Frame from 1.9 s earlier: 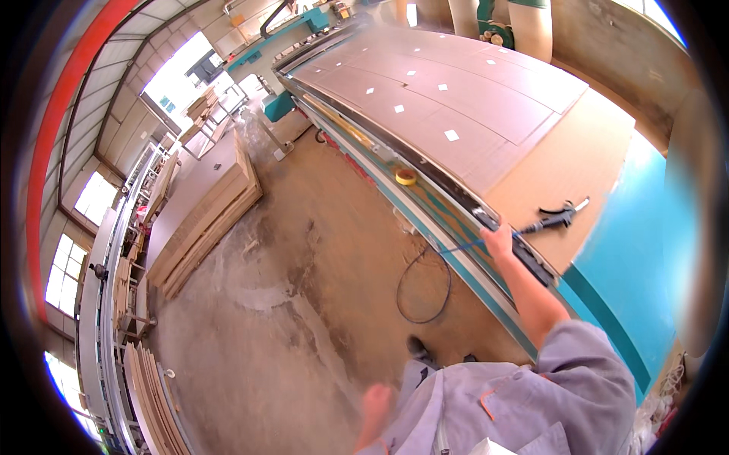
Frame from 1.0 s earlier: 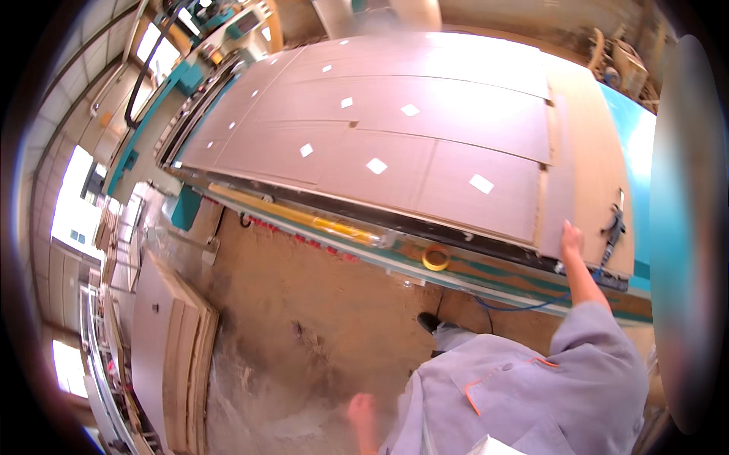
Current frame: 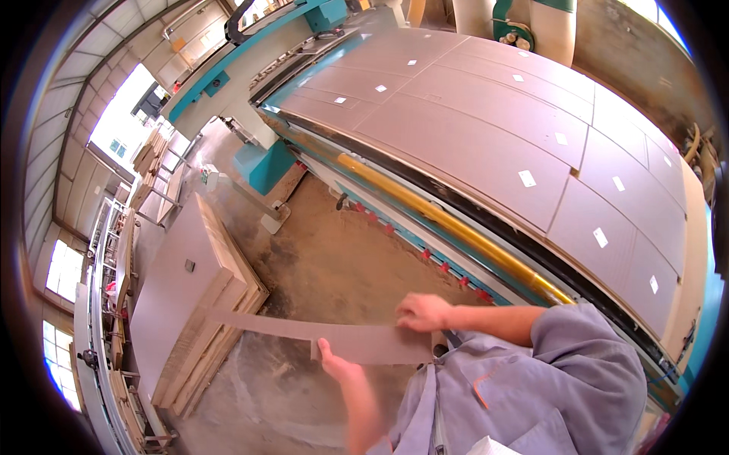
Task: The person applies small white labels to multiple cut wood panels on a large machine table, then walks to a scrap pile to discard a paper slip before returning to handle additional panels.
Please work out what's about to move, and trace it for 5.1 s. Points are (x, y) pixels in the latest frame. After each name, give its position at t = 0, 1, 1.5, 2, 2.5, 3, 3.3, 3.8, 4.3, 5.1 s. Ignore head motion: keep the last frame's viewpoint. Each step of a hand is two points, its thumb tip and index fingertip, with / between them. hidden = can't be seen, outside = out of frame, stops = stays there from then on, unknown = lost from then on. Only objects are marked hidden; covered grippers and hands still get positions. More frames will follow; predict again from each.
long taupe offcut strip with a wide end: (313, 333) (228, 277) (226, 242) (230, 225) (246, 185) (440, 237) (585, 358) hidden hidden hidden
long thin taupe offcut strip with a notched tab: (382, 149) (386, 146) (386, 146) (376, 158) (349, 233) (480, 330) (541, 447) outside outside outside
left hand: (321, 341)/(329, 333) (242, 305)/(249, 305) (236, 272)/(243, 275) (241, 253)/(247, 255) (256, 213)/(254, 213) (419, 252)/(422, 239) (554, 357)/(552, 346) (609, 444)/(610, 439) (613, 447)/(616, 439) unknown
right hand: (401, 323)/(401, 312) (434, 167)/(437, 166) (423, 164)/(428, 166) (392, 177)/(406, 189) (339, 348)/(350, 355) outside outside outside outside outside

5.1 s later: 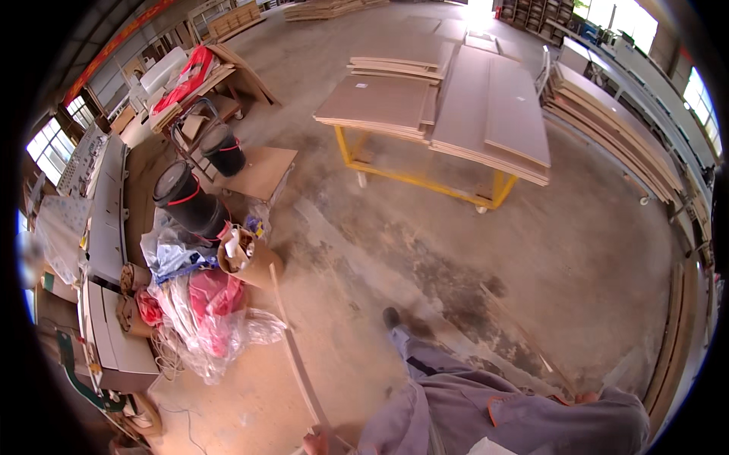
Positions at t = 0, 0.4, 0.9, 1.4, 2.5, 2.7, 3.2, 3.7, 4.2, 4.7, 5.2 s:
long taupe offcut strip with a wide end: (292, 347) (286, 245) (274, 139) (272, 104) (294, 65) (297, 60) (300, 36) (302, 40) (296, 26) (307, 23) (313, 18)
long thin taupe offcut strip with a notched tab: (538, 353) (425, 267) (343, 187) (329, 155) (353, 74) (354, 67) (351, 53) (349, 38) (345, 39) (346, 28) (344, 21)
left hand: (323, 422)/(321, 429) (284, 322)/(276, 332) (241, 172)/(236, 180) (242, 116)/(237, 121) (291, 60)/(290, 63) (295, 56)/(294, 58) (295, 39)/(293, 41) (303, 34)/(302, 36) (296, 26)/(295, 27) (307, 20)/(306, 22) (306, 17)/(305, 18)
right hand: (575, 401)/(577, 404) (466, 291)/(470, 302) (338, 194)/(344, 204) (314, 152)/(315, 160) (352, 59)/(353, 62) (353, 52)/(354, 54) (345, 40)/(347, 43) (345, 26)/(344, 28) (340, 29)/(341, 31) (344, 18)/(344, 20) (336, 14)/(336, 15)

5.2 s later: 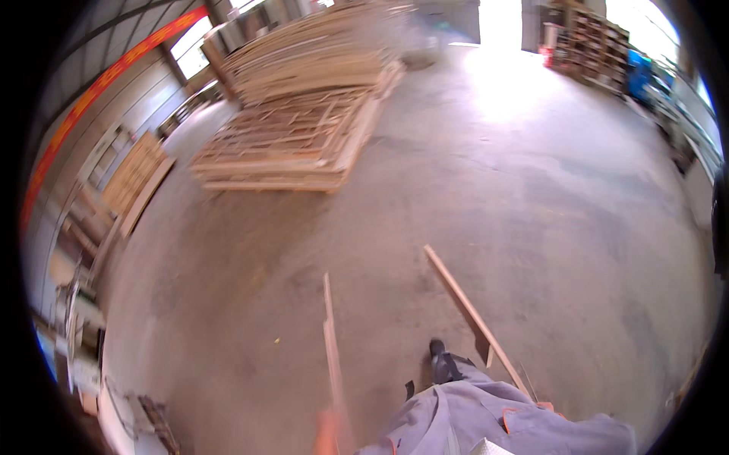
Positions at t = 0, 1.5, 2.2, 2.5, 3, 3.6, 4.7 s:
long taupe offcut strip with a wide end: (331, 347) (244, 230) (182, 215) (178, 197) (187, 160) (229, 156) (229, 156)
long thin taupe offcut strip with a notched tab: (490, 339) (287, 146) (254, 141) stops
left hand: (338, 412)/(336, 415) (252, 243)/(250, 252) (200, 214)/(199, 221) (194, 196)/(194, 201) (191, 156)/(191, 160) (236, 163)/(237, 168) (274, 159)/(275, 162)
right hand: (530, 406)/(531, 410) (301, 139)/(303, 142) (255, 144)/(261, 142) (251, 167)/(256, 170) (278, 148)/(281, 148) (250, 157)/(255, 160) (276, 221)/(278, 221)

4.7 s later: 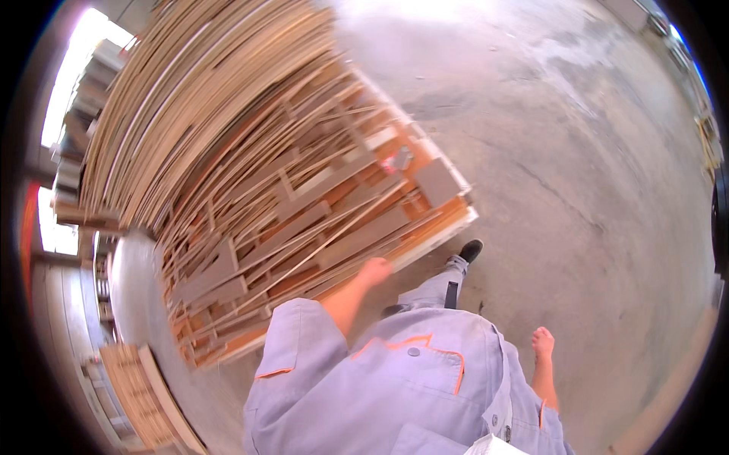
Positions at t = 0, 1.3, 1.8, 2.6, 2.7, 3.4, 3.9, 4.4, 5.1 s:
left hand: (391, 272)/(386, 272) (604, 145)/(601, 145) (669, 148)/(665, 146) unknown
right hand: (537, 330)/(535, 328) (649, 247)/(647, 248) (667, 242)/(665, 244) (696, 256)/(694, 256) (698, 259)/(697, 259) unknown

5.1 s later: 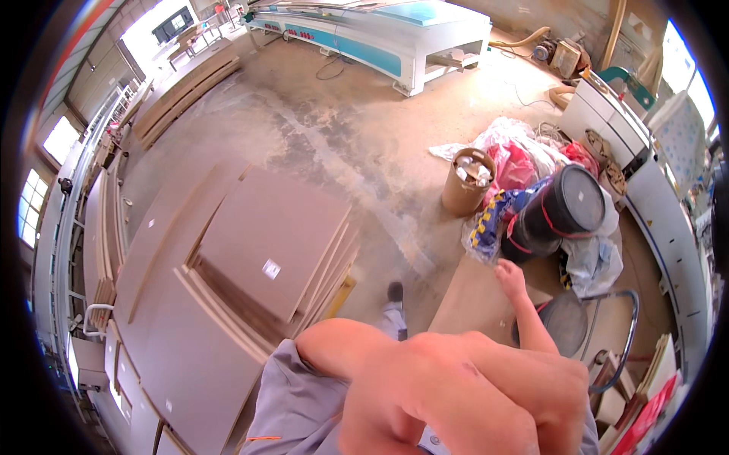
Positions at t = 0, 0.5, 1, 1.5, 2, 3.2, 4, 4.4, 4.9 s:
small taupe panel with white label: hidden hidden hidden (348, 1) (348, 1) (342, 2) (341, 10) (337, 5) (330, 1)
left hand: outside outside (363, 18)/(363, 15) outside outside (292, 12)/(293, 13) (322, 10)/(322, 8) stops
right hand: (500, 265)/(498, 266) (491, 260)/(492, 263) (431, 96)/(432, 98) (398, 107)/(400, 111) (343, 43)/(343, 44) (346, 13)/(353, 13) (342, 10)/(344, 14) (346, 5)/(347, 10) (336, 10)/(342, 10)

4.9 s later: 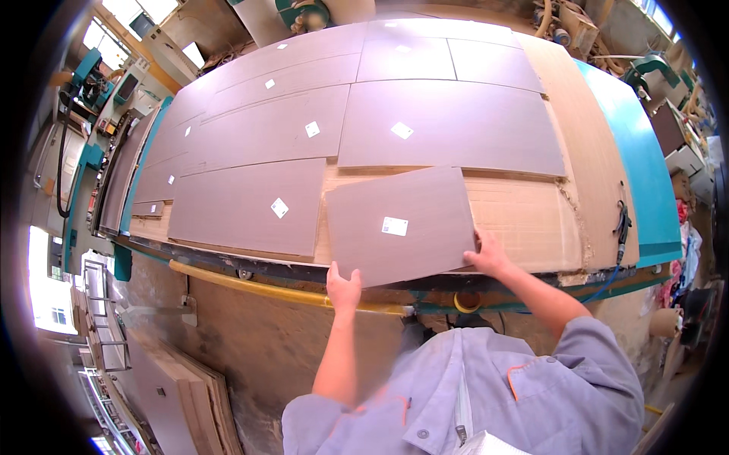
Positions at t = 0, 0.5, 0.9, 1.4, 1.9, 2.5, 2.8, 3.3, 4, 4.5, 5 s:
small taupe panel with white label: (400, 225) (383, 266) (378, 286) (381, 311) (383, 303) (374, 310) (371, 306) (353, 275) (353, 275) hidden hidden
small taupe panel with white label: (406, 223) (419, 248) hidden hidden hidden hidden hidden hidden hidden hidden hidden
small taupe rectangular panel with white label: (493, 64) (493, 64) (493, 64) (493, 64) (486, 67) (494, 46) (502, 33) (508, 81) (456, 227) (413, 246) (407, 246)
left hand: (355, 273)/(332, 264) (348, 298)/(320, 285) (358, 282)/(327, 269) (359, 287)/(326, 274) (360, 282)/(327, 275) (358, 283)/(323, 276) (358, 281)/(323, 273) (475, 155)/(481, 141) (445, 266)/(445, 254) (399, 297)/(405, 294) (391, 231)/(372, 220)
right hand: (463, 252)/(470, 231) (472, 286)/(468, 279) (541, 125)/(546, 117) (530, 90)/(532, 91) (539, 91)/(543, 94) (531, 47)/(526, 52) (536, 32)/(531, 34) (570, 156)/(556, 142) (522, 185)/(519, 180) (472, 216)/(481, 218) (477, 116)/(478, 108)

